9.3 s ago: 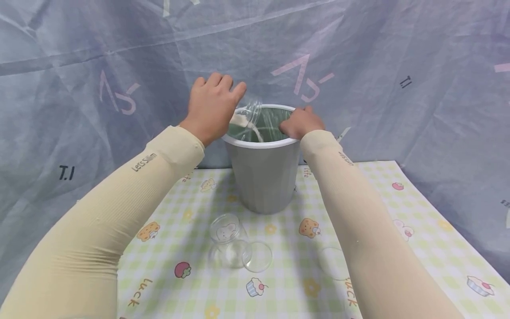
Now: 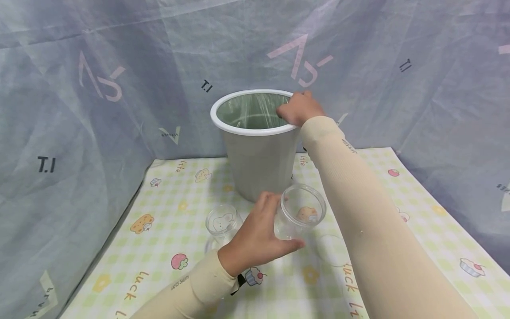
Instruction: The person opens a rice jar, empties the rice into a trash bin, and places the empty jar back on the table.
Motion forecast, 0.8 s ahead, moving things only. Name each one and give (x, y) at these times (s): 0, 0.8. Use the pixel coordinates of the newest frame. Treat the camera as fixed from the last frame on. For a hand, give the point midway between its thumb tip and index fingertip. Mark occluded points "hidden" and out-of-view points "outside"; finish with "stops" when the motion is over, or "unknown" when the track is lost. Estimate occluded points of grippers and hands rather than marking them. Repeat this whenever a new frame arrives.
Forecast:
clear plastic jar: (298, 215) (298, 226)

